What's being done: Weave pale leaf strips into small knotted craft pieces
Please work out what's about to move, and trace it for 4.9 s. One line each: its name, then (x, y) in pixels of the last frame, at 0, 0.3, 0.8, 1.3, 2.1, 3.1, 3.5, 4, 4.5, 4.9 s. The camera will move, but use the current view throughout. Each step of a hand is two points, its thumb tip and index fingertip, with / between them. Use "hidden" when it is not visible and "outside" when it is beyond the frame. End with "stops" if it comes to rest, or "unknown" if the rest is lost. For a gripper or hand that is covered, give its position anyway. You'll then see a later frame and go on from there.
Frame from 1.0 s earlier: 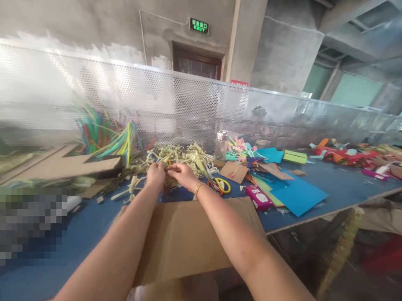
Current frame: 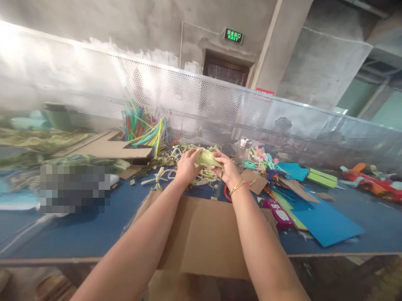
pale green husk leaf: (207, 159) (199, 165) (201, 161) (203, 157) (199, 157) (201, 157) (199, 158) (201, 159) (173, 150) (215, 155)
left hand: (202, 166)/(202, 152) (196, 160)/(196, 165) (197, 163)/(196, 163) (205, 168)/(199, 169) (202, 164)/(198, 163) (206, 168)/(200, 166) (204, 170)/(198, 168) (206, 168)/(202, 168) (175, 146)/(175, 155) (204, 160)/(197, 156)
right hand: (216, 158)/(214, 155) (213, 157)/(212, 155) (209, 166)/(209, 163) (204, 167)/(205, 166) (207, 162)/(202, 166) (202, 169)/(203, 170) (201, 169)/(201, 171) (204, 168)/(206, 171) (228, 162)/(229, 164) (206, 164)/(209, 165)

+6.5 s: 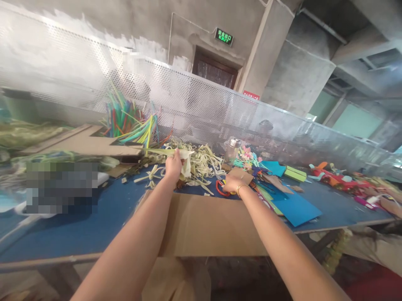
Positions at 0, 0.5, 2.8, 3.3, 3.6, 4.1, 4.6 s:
pale green husk leaf: (177, 156) (178, 155) (182, 154) (182, 155) (182, 155) (182, 156) (195, 163)
red and yellow handled scissors: (223, 186) (229, 175) (204, 169) (206, 168) (206, 167) (216, 165) (220, 178)
left hand: (177, 149)/(183, 161) (178, 149)/(184, 159) (182, 149)/(181, 159) (185, 149)/(182, 157) (187, 150)/(183, 157) (190, 152)/(186, 159) (207, 169)/(202, 173)
right hand: (226, 191)/(225, 186) (224, 177)/(226, 174) (192, 161)/(193, 165) (194, 163)/(198, 166) (196, 163)/(199, 166) (209, 164)/(213, 163) (219, 176)/(221, 174)

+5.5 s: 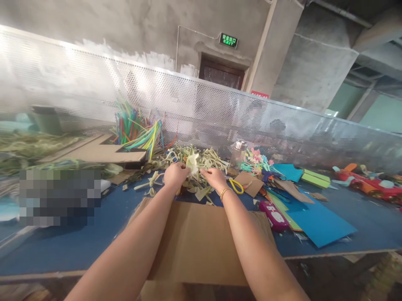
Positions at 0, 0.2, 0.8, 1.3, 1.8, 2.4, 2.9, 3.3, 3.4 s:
pale green husk leaf: (192, 162) (199, 161) (198, 162) (193, 160) (191, 162) (178, 157) (176, 156) (173, 157) (173, 157)
red and yellow handled scissors: (234, 185) (234, 185) (234, 185) (234, 185) (234, 185) (222, 184) (219, 166) (201, 181) (202, 181)
left hand: (189, 170)/(187, 173) (198, 169)/(195, 173) (182, 157)/(182, 158) (201, 166)/(197, 170) (193, 160)/(189, 163) (179, 156)/(177, 158) (176, 156)/(175, 158) (173, 157)/(173, 158) (173, 158)/(172, 158)
right hand: (200, 170)/(204, 179) (202, 164)/(199, 170) (207, 169)/(205, 174) (205, 164)/(205, 166) (211, 160)/(211, 164) (224, 188)/(226, 185) (217, 168)/(217, 165) (197, 174)/(195, 178) (196, 172)/(195, 179)

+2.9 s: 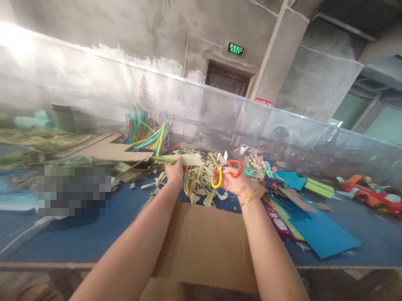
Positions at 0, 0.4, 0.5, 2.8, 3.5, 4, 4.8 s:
pale green husk leaf: (183, 159) (180, 159) (180, 160) (195, 162) (213, 164) (210, 163) hidden
red and yellow handled scissors: (225, 171) (208, 184) (208, 184) (217, 178) (230, 174) (228, 176) (228, 188)
left hand: (183, 158)/(182, 161) (180, 160)/(180, 160) (180, 160)/(179, 160) (199, 165)/(196, 165) (210, 168)/(205, 166) (204, 162)/(202, 166) (173, 156)/(175, 153)
right hand: (223, 173)/(222, 169) (204, 177)/(202, 181) (203, 175)/(201, 182) (209, 176)/(212, 175) (221, 171)/(227, 165) (219, 171)/(225, 166) (229, 186)/(233, 180)

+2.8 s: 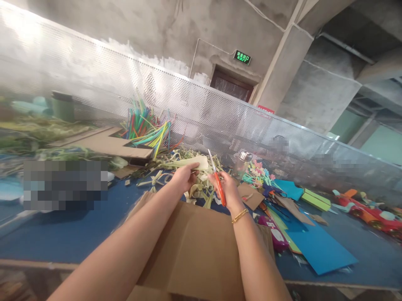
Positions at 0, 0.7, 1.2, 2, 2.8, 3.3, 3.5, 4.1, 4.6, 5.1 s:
pale green husk leaf: (195, 163) (213, 167) (211, 165) hidden hidden hidden hidden hidden hidden hidden
red and yellow handled scissors: (217, 181) (231, 178) (229, 180) (226, 192) (225, 196) stops
pile of pale leaf strips: (200, 176) (200, 176) (200, 176) (200, 176) (190, 168) (193, 168) (196, 166) (193, 169) (189, 170) (189, 170)
left hand: (199, 166)/(196, 166) (210, 170)/(205, 168) (205, 164)/(202, 168) (173, 155)/(175, 152) (208, 199)/(209, 198) (208, 196)/(206, 197) (206, 185)/(207, 179) (211, 201)/(209, 192) stops
right hand: (208, 179)/(211, 178) (222, 174)/(227, 168) (220, 174)/(225, 170) (227, 191)/(232, 185) (178, 168)/(179, 156) (213, 175)/(211, 175) (221, 184)/(218, 184) (181, 168)/(179, 160) (189, 164)/(186, 160) (198, 173)/(193, 170)

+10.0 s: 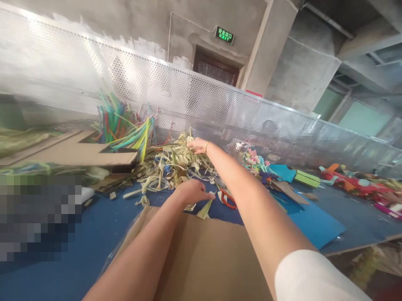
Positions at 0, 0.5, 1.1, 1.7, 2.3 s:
left hand: (214, 195)/(203, 199) (186, 177)/(187, 178) (190, 184)/(183, 177) (189, 185)/(183, 181) (184, 187)/(183, 183)
right hand: (187, 146)/(188, 144) (211, 161)/(212, 161) (205, 153)/(207, 150) (218, 160)/(218, 158) (191, 161)/(193, 159)

